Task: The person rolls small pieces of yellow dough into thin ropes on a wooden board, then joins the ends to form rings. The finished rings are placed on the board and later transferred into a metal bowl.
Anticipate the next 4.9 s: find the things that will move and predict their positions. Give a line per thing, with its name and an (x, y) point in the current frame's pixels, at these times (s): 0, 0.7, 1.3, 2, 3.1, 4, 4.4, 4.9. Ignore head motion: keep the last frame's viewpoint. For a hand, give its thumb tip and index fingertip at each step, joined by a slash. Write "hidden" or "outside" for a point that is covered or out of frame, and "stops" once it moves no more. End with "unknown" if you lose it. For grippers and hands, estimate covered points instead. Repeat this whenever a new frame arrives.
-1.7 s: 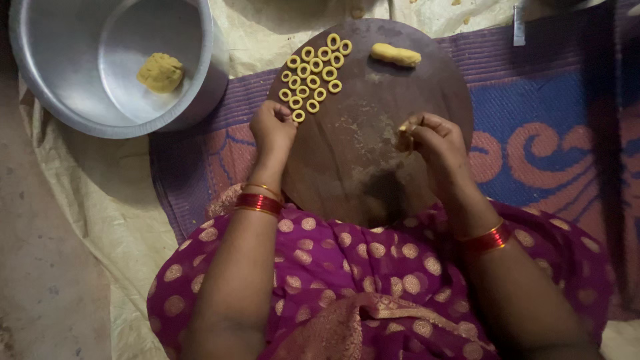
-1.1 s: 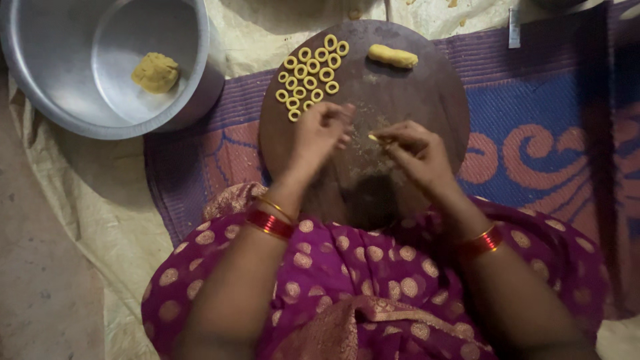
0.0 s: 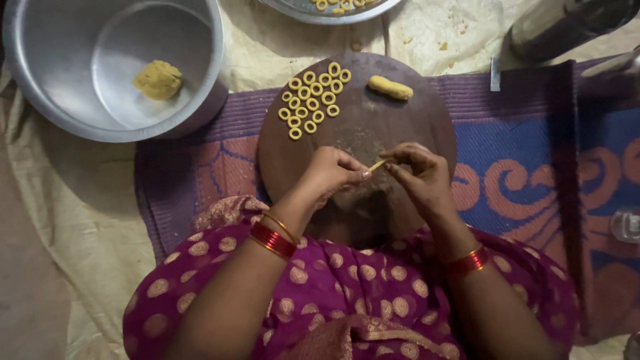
thin yellow dough rope: (378, 165) (383, 161) (380, 165) (383, 163) (411, 160) stops
yellow dough ring: hidden hidden (379, 157) (378, 153) (381, 169) (280, 128) (281, 130) (287, 128)
left hand: (368, 176)/(367, 175) (374, 175)/(370, 174) (373, 165)/(376, 158) (372, 164)/(376, 151) (378, 167)/(377, 171) (281, 130)/(276, 130) (282, 133)/(279, 133) (281, 129)/(280, 124)
right hand: (387, 168)/(385, 157) (391, 162)/(388, 152) (379, 168)/(381, 160) (382, 165)/(377, 162) (417, 150)/(410, 152) (417, 150)/(409, 152) (413, 150)/(406, 154) (412, 150)/(403, 153)

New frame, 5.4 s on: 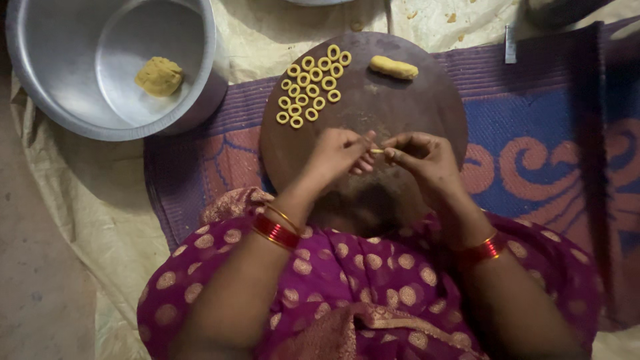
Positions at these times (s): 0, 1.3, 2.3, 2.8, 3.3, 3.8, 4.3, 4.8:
thin yellow dough rope: (379, 151) (382, 155) (378, 148) (383, 151) (391, 154) (414, 137) (410, 138) (408, 141)
yellow dough ring: hidden hidden (373, 135) (378, 143) (384, 150) (386, 144) (378, 151) (270, 114)
left hand: (371, 134)/(372, 152) (377, 162)/(379, 167) (368, 140)/(370, 135) (371, 150)/(372, 138) (375, 159)/(376, 150) (378, 147)/(383, 145) (375, 158)/(373, 153) (271, 116)/(268, 112)
right hand: (388, 154)/(385, 146) (389, 154)/(391, 143) (380, 159)/(381, 146) (389, 151)/(394, 145) (397, 149)/(400, 138) (422, 134)/(423, 126) (419, 136)/(418, 129) (416, 138)/(417, 130)

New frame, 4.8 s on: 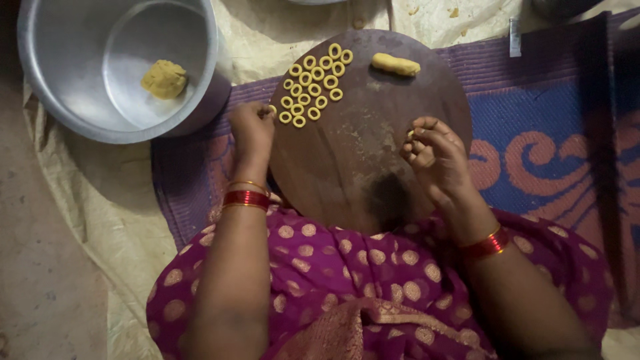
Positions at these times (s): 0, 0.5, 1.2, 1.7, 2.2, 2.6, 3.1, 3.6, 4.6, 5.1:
thick yellow dough log: (396, 65) (396, 65) (396, 65) (396, 65) (396, 65) (398, 66) (390, 121) (397, 144) (401, 129) (409, 138)
thin yellow dough rope: (410, 134) (409, 132) (389, 131) hidden hidden hidden hidden hidden hidden hidden
left hand: (273, 112)/(270, 108) (273, 112)/(268, 107) (360, 119)/(359, 110) (312, 90)/(313, 82) (182, 61)/(178, 45) (255, 64)/(249, 57) (334, 93)/(335, 89) (394, 137)/(398, 141) (402, 145)/(405, 118) (394, 149)/(392, 131)
right hand: (419, 131)/(419, 123) (418, 130)/(417, 122) (394, 137)/(398, 116) (393, 135)/(392, 122) (408, 129)/(404, 122) (414, 79)/(421, 59) (413, 136)/(411, 120) (404, 152)/(405, 133) (416, 134)/(413, 120) (407, 150)/(407, 134)

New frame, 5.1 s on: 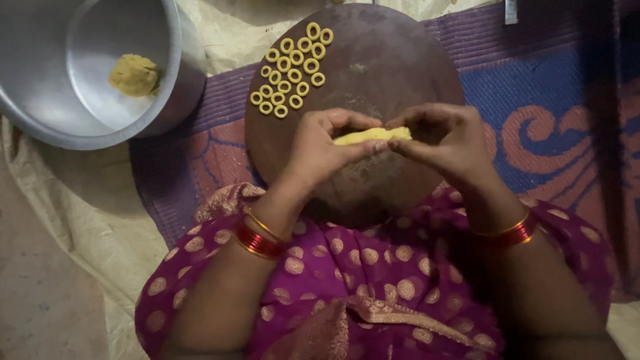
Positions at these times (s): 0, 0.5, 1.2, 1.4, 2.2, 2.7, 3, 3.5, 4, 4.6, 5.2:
round wooden board: (355, 114) (355, 114) (355, 114) (355, 114) (355, 114) (355, 123) (348, 103) (348, 100) (358, 108) (356, 101) (356, 101)
thick yellow dough log: (395, 134) (396, 125) (404, 73) (404, 59) (406, 59) (404, 56) (404, 56) (401, 41) (372, 18) (383, 5) (383, 5)
left hand: (381, 144)/(378, 123) (361, 117)/(356, 105) (349, 139)/(331, 113) (343, 143)/(322, 125) (282, 132)/(267, 132) (270, 148)/(273, 151) (247, 111)/(246, 116) (262, 112)/(236, 102) (264, 122)/(240, 106) (309, 68)/(333, 58) (368, 118)/(376, 86)
right hand: (396, 143)/(395, 126) (403, 120)/(382, 117) (400, 88)/(410, 66) (415, 64)/(413, 51) (415, 79)/(427, 33) (450, 78)/(471, 54) (451, 78)/(468, 52) (419, 67)/(430, 39) (385, 34)/(395, 13) (404, 95)/(341, 104) (416, 117)/(391, 90)

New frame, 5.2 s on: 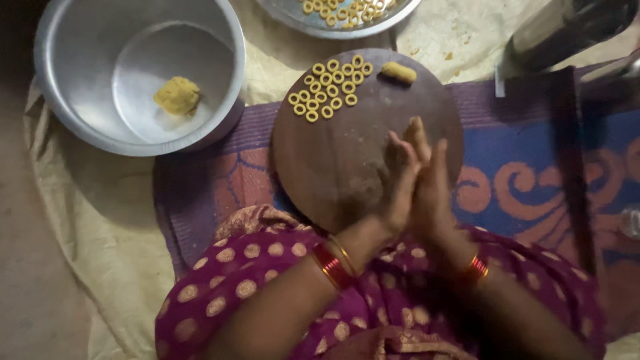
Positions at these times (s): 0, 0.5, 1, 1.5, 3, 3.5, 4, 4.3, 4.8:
left hand: (407, 143)/(401, 125) (324, 162)/(310, 149) (322, 159)/(310, 148) (317, 154)/(310, 147) (320, 150)/(320, 153) stops
right hand: (438, 149)/(409, 130) (356, 174)/(354, 156) (372, 170)/(369, 156) (371, 168)/(385, 147) (348, 179)/(357, 137) (352, 218)/(355, 173) (357, 223)/(366, 173) (348, 128)/(365, 84) (349, 161)/(362, 117)

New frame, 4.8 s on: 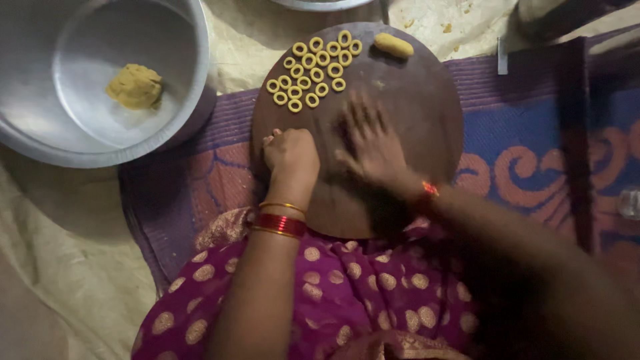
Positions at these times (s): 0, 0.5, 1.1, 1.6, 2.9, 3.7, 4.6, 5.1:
small yellow dough piece: hidden (367, 187) (378, 187) (381, 187) (401, 172) (399, 184) (352, 161) (381, 179)
right hand: (335, 153)/(348, 103) (361, 196)/(367, 144) (375, 197)/(382, 144) (379, 196)/(380, 146) (333, 195)/(336, 143) (336, 207)/(333, 167) (350, 132)/(354, 93) (354, 191)/(345, 155)

